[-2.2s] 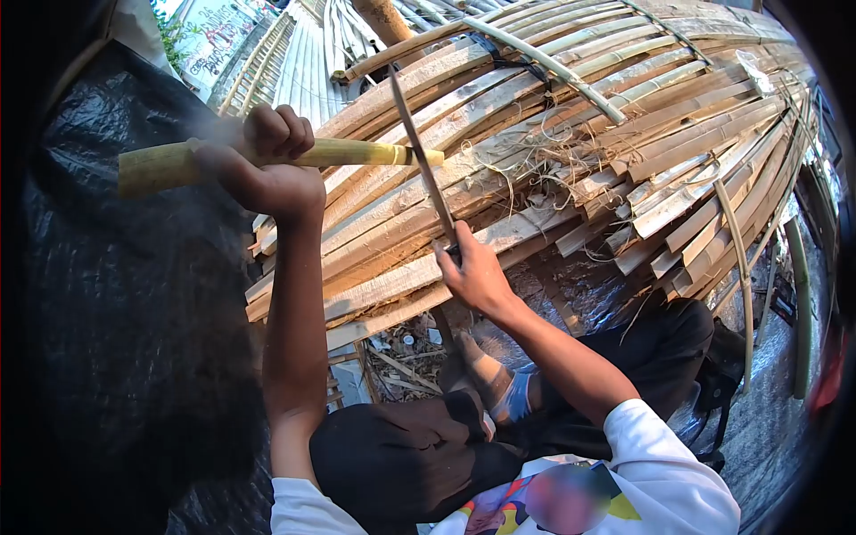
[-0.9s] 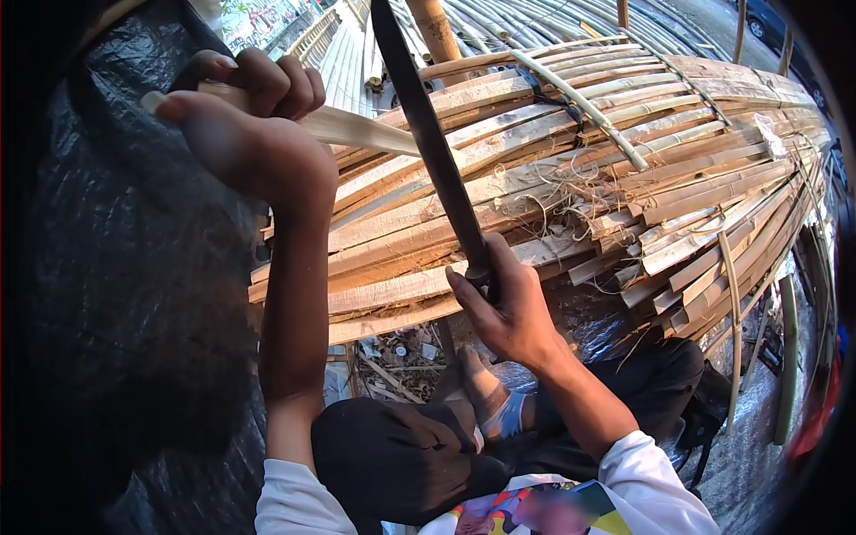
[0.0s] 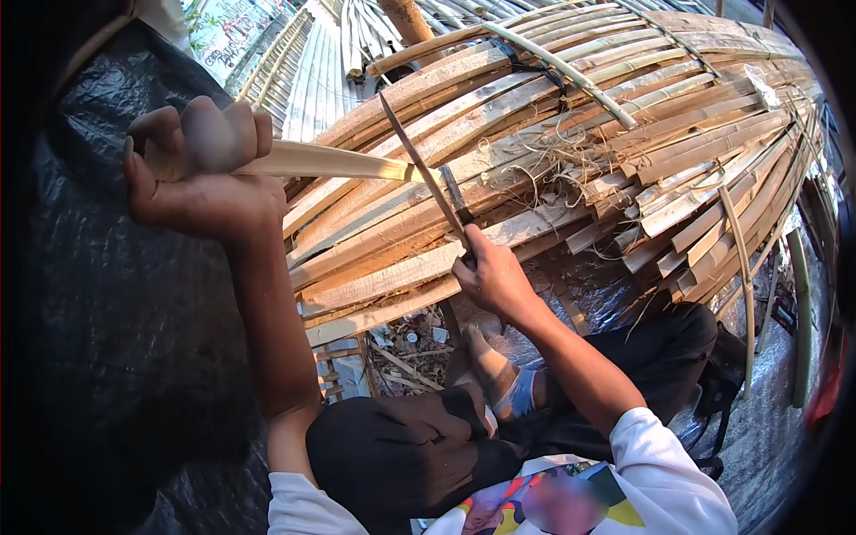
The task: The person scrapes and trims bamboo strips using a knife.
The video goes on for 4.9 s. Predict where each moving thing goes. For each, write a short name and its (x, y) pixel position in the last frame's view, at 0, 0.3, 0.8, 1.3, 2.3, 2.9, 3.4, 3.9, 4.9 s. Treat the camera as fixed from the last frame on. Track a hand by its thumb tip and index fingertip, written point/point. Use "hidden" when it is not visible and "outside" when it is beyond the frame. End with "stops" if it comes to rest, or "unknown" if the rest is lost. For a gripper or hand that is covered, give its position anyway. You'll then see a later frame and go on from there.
large knife with a metal handle: (428, 181) (355, 174) (386, 168) (452, 200) (406, 194) (371, 189) (291, 142) (297, 143) (353, 159)
wide bamboo strip: (314, 160) (322, 154) (324, 155) (303, 166) (294, 164) (272, 158) (293, 139) (303, 137) (307, 143)
left hand: (130, 144)/(179, 149) (134, 136)/(172, 148) (127, 139)/(166, 141) (127, 162)/(158, 174) (125, 162)/(163, 164) (120, 155)/(171, 140) (147, 92)/(175, 94) (142, 98)/(177, 90) (132, 115)/(164, 110)
right hand: (460, 259)/(470, 246) (422, 273)/(432, 248) (438, 258)/(441, 234) (456, 244)/(457, 238) (411, 252)/(404, 239) (377, 264)/(384, 249) (332, 264)/(339, 225) (365, 251)/(374, 226) (412, 245)/(410, 216)

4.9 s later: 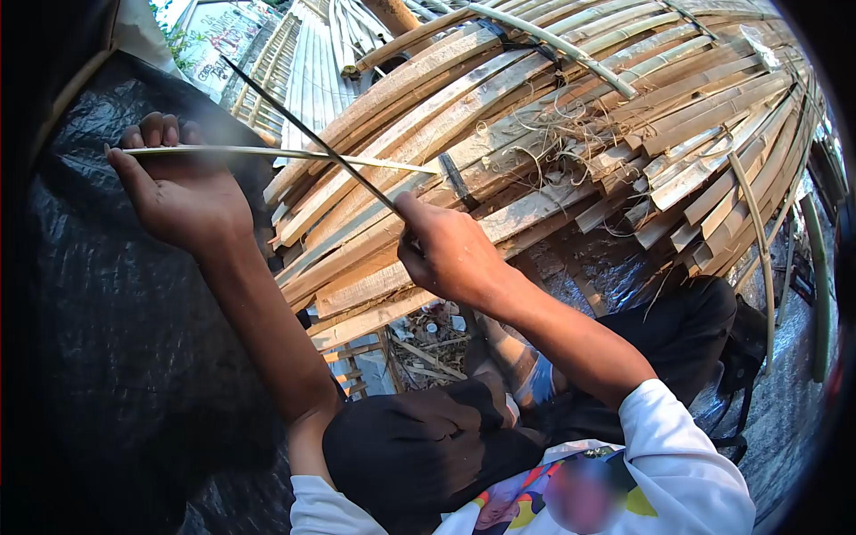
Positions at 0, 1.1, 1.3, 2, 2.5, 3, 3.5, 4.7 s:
large knife with a metal handle: (341, 160) (369, 174) (398, 166) (428, 172) (439, 184) (402, 175) (432, 170) (545, 219)
wide bamboo strip: (288, 152) (298, 167) (294, 162) (295, 157) (295, 165) (305, 175) (299, 186) (290, 182)
left hand: (113, 155)/(143, 144) (112, 181)/(143, 159) (112, 187)/(144, 163) (110, 180)/(144, 156) (117, 183)/(142, 177) (105, 193)/(155, 206) (99, 260)/(152, 236) (98, 307)/(137, 299)
right hand: (410, 240)/(406, 212) (436, 224)/(431, 213) (456, 222)/(451, 211) (482, 228)/(476, 214) (490, 246)/(489, 230) (465, 245)/(461, 223) (483, 233)/(477, 212) (559, 293)/(566, 275)

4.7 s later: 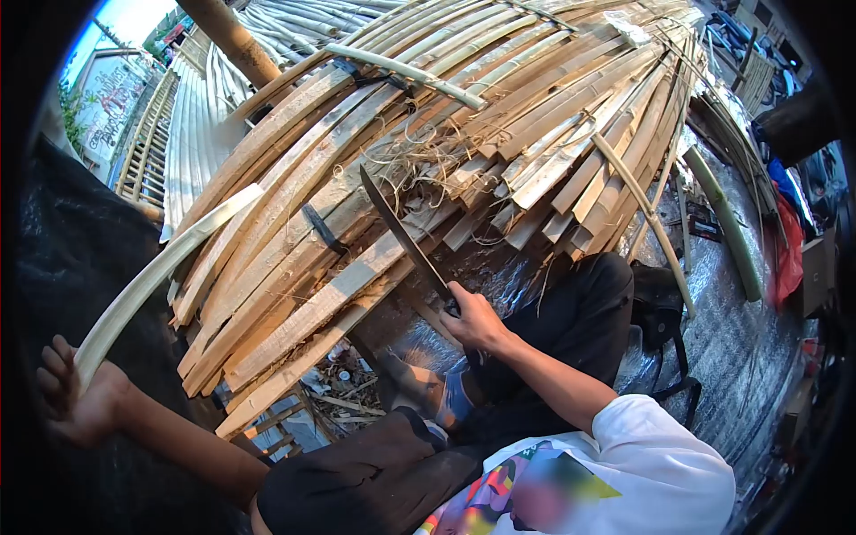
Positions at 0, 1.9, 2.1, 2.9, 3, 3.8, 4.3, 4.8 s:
large knife with a metal handle: (412, 247) (563, 127) stops
wide bamboo strip: (160, 267) hidden hidden (295, 364) (293, 371) (401, 226) (529, 159) (626, 181)
narrow bamboo strip: (685, 225) hidden hidden (692, 228) (694, 234) (640, 121) (583, 137) (774, 158)

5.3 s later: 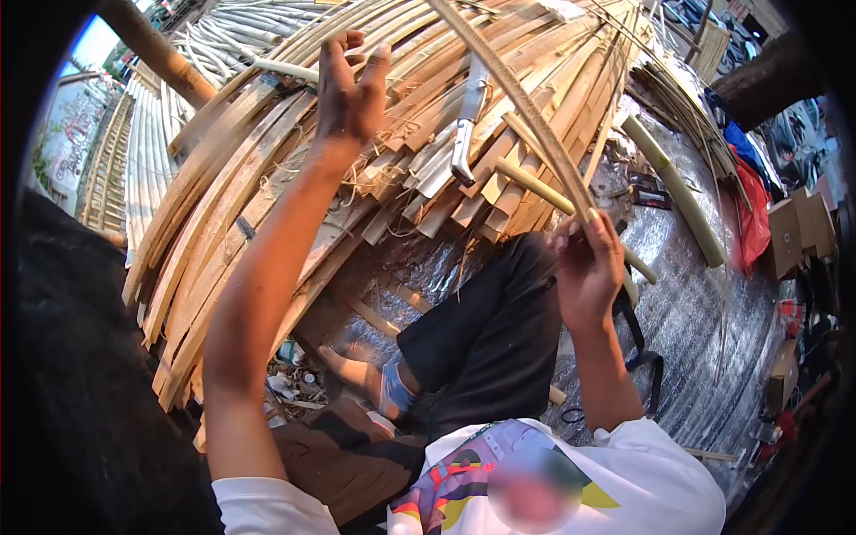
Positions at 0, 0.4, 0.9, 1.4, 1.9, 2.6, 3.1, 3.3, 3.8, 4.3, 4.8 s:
large knife with a metal handle: (469, 114) (469, 114) (469, 114) (470, 95) (492, 107) (169, 200) (119, 248) (117, 243) (111, 208) (105, 242) (112, 228)
narrow bamboo strip: (522, 100) (209, 225) (136, 246) (131, 237) (111, 228) (88, 242) (67, 255) (70, 255) (69, 265) (63, 265) (74, 267)
left hand: (384, 49)/(356, 47) (91, 169)/(126, 139) unknown
right hand: (595, 222)/(576, 223) (390, 295)/(387, 306) (431, 209)/(440, 192) (431, 151)/(453, 125) (482, 134)/(475, 130) (191, 331)/(189, 298) (168, 364)/(145, 326) (168, 359)/(149, 322) (129, 347)/(108, 308) (154, 348)/(134, 317) (167, 337)/(147, 304)

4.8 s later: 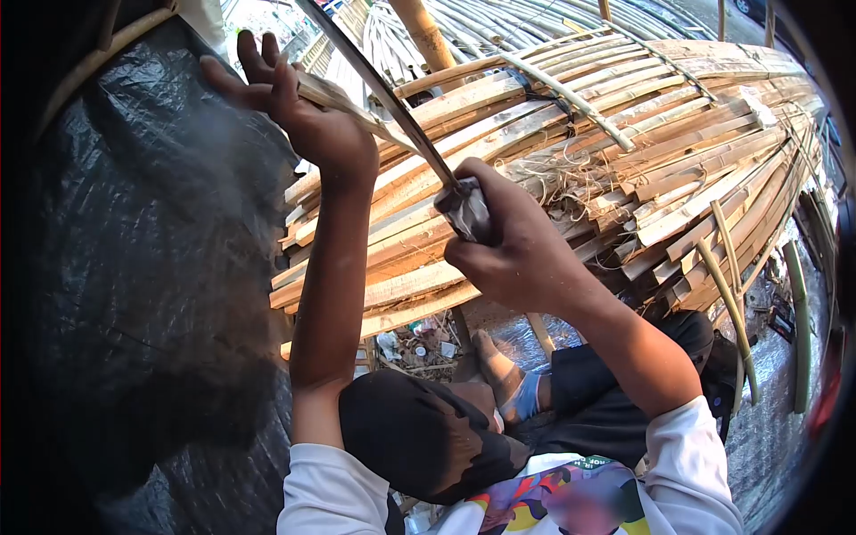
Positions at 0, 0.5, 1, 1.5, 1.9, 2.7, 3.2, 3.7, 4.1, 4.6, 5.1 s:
large knife with a metal handle: (401, 118) (401, 105) (453, 100) (420, 118) (527, 101) (453, 180) (410, 179) (415, 183) (416, 181) (412, 175) (421, 179)
narrow bamboo strip: (364, 118) (359, 118) (360, 119) (363, 121) (424, 157) (370, 170) (385, 149) (372, 159) (376, 162) stops
left hand: (291, 66)/(206, 61) (268, 71)/(193, 76) (275, 75)/(191, 78) (296, 80)/(203, 80) (370, 85)/(345, 70) (290, 146)/(315, 131) (334, 115)/(292, 119) (331, 116)/(262, 133) (320, 127)/(259, 136) (313, 138)/(269, 142) (305, 142)/(255, 142)
right hand: (450, 244)/(446, 204) (440, 233)/(429, 178) (442, 233)/(435, 163) (455, 250)/(445, 202) (514, 213)/(520, 161) (497, 307)/(502, 274) (469, 311)/(474, 269) (484, 268)/(484, 241) (489, 266)/(488, 236) (481, 263)/(478, 238) (475, 269)/(477, 247)

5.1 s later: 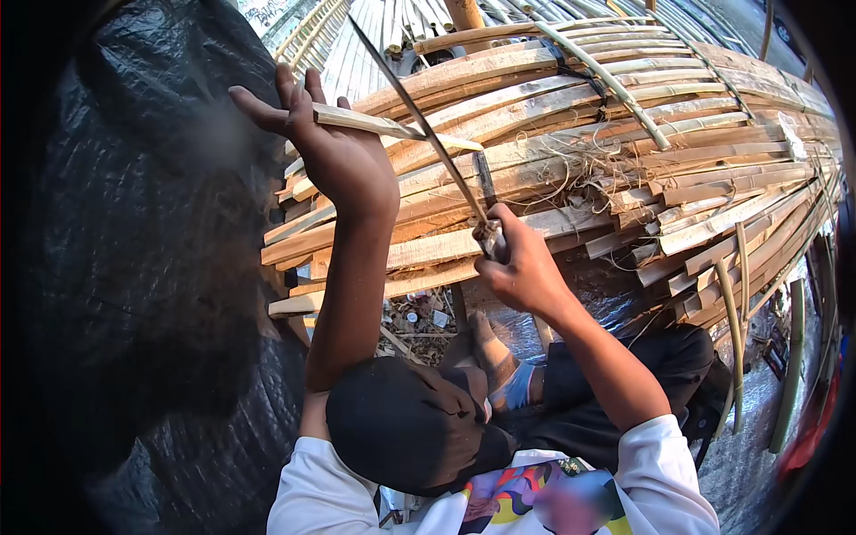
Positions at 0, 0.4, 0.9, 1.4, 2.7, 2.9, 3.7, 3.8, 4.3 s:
large knife with a metal handle: (439, 147) (533, 218) (545, 235) (509, 213) (371, 133) (396, 134) (389, 133) (414, 136) (406, 118)
narrow bamboo strip: (388, 128) (428, 86) (412, 81) (374, 91) (396, 89) (378, 94) (381, 102) (383, 102) (395, 99)
left hand: (297, 92)/(240, 92) (387, 12)/(434, 35) outside (304, 29)/(330, 32) (314, 27)/(303, 24) (297, 38)/(292, 37) (286, 48)/(287, 42) (285, 49)/(287, 42) (301, 42)/(299, 35)
right hand: (488, 258)/(493, 232) (541, 307)/(544, 289) (550, 327)/(555, 311) (517, 319)/(523, 300) (390, 240)/(403, 214) (395, 235)/(410, 215) (403, 233)/(415, 216) (413, 228)/(427, 213) (418, 220)/(432, 199)

